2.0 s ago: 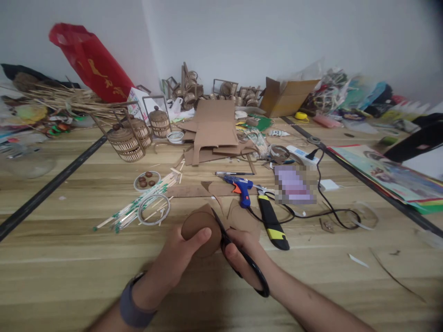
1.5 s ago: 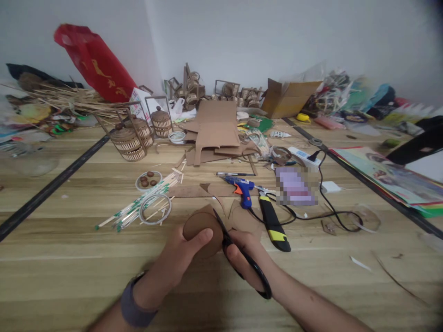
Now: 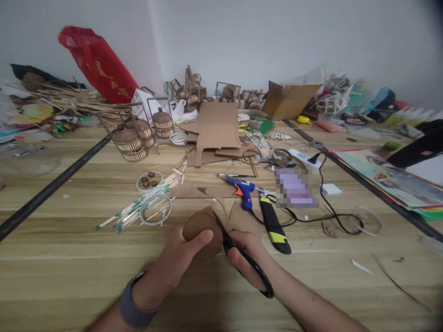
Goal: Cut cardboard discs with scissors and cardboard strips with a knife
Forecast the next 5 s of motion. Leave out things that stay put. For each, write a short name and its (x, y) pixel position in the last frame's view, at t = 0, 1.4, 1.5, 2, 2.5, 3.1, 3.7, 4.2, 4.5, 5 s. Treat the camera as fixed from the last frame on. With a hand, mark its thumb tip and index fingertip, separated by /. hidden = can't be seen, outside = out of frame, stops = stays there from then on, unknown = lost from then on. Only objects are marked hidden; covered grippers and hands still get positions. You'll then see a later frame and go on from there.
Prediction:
brown cardboard disc: (203, 234) (202, 235) (202, 235) (202, 235) (200, 243) stops
black scissors: (234, 249) (235, 250) (235, 249) (236, 250) (233, 259) (231, 255) (233, 255) stops
right hand: (230, 252)/(234, 258) (229, 253)/(232, 260) (229, 254)/(232, 260) (229, 253)/(232, 261) (212, 270)/(221, 261) (229, 263)/(223, 265) (225, 264)/(223, 269) (219, 265)/(221, 266) (219, 268)/(231, 265) (225, 267)/(233, 267)

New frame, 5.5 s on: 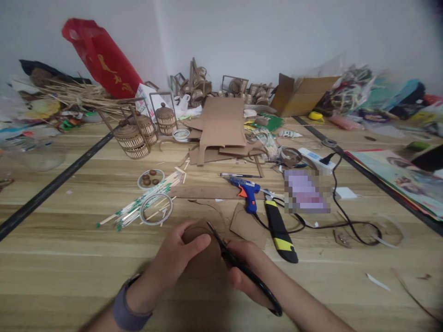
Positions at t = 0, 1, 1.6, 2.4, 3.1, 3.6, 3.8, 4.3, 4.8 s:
right hand: (234, 281)/(235, 273) (233, 281)/(227, 273) (230, 282)/(235, 276) (228, 284)/(233, 275) (225, 277)/(230, 278) (225, 275)/(227, 276) (225, 274)/(227, 275) (224, 271)/(225, 275) (222, 278)/(224, 278)

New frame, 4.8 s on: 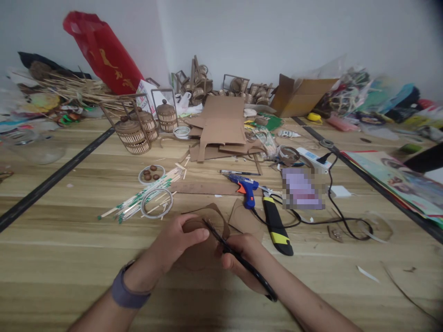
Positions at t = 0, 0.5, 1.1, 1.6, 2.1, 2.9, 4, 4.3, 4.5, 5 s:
brown cardboard disc: (199, 243) (200, 231) (202, 234) (205, 242) (209, 256) (196, 224) (204, 237) stops
black scissors: (233, 253) (234, 247) (246, 240) (246, 242) (247, 238) (242, 244) (238, 247) stops
left hand: (213, 232)/(212, 223) (205, 214)/(208, 212) (209, 220)/(213, 216) (214, 229)/(219, 226) (218, 242)/(226, 240) (202, 213)/(203, 209) (212, 229)/(215, 223) (212, 229)/(216, 226) stops
right hand: (222, 264)/(223, 268) (230, 266)/(211, 245) (224, 230)/(222, 233) (225, 236)/(228, 243) (225, 231)/(226, 239) (231, 254)/(231, 257) (236, 255)/(227, 258) (238, 256)/(229, 262) (235, 254)/(230, 261) (234, 251)/(228, 262)

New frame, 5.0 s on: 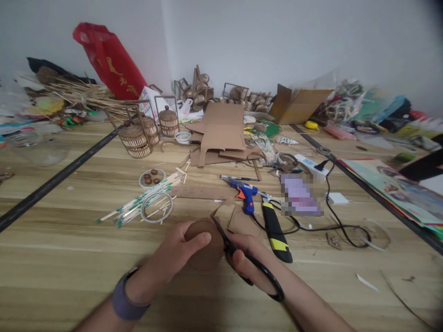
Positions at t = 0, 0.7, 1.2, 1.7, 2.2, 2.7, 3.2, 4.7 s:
black scissors: (236, 253) (236, 254) (236, 255) (234, 262) (234, 262) (233, 261) (234, 261) (233, 257)
left hand: (211, 235)/(217, 231) (213, 235)/(217, 232) (210, 236)/(213, 229) (212, 234)/(211, 231) (211, 235)/(208, 230) (212, 237)/(208, 237) (212, 240)/(207, 239) (211, 230)/(209, 224)
right hand: (234, 256)/(228, 267) (232, 255)/(232, 264) (230, 263)/(228, 266) (220, 275)/(219, 266) (222, 275)/(222, 270) (231, 277)/(217, 270) (232, 275)/(223, 275) (228, 271)/(217, 264)

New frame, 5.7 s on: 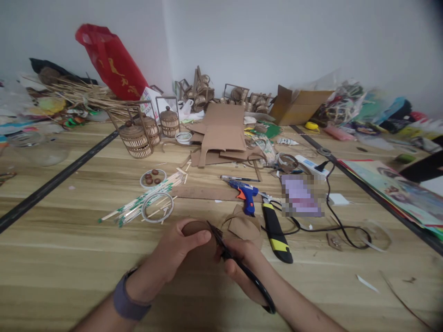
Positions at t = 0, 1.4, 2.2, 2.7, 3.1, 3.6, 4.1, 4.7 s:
right hand: (228, 267)/(219, 268) (228, 271)/(221, 270) (224, 271)/(224, 273) (227, 276)/(218, 269) (226, 275)/(222, 275) (225, 273)/(224, 274) (225, 274)/(227, 276) (225, 277)/(222, 276)

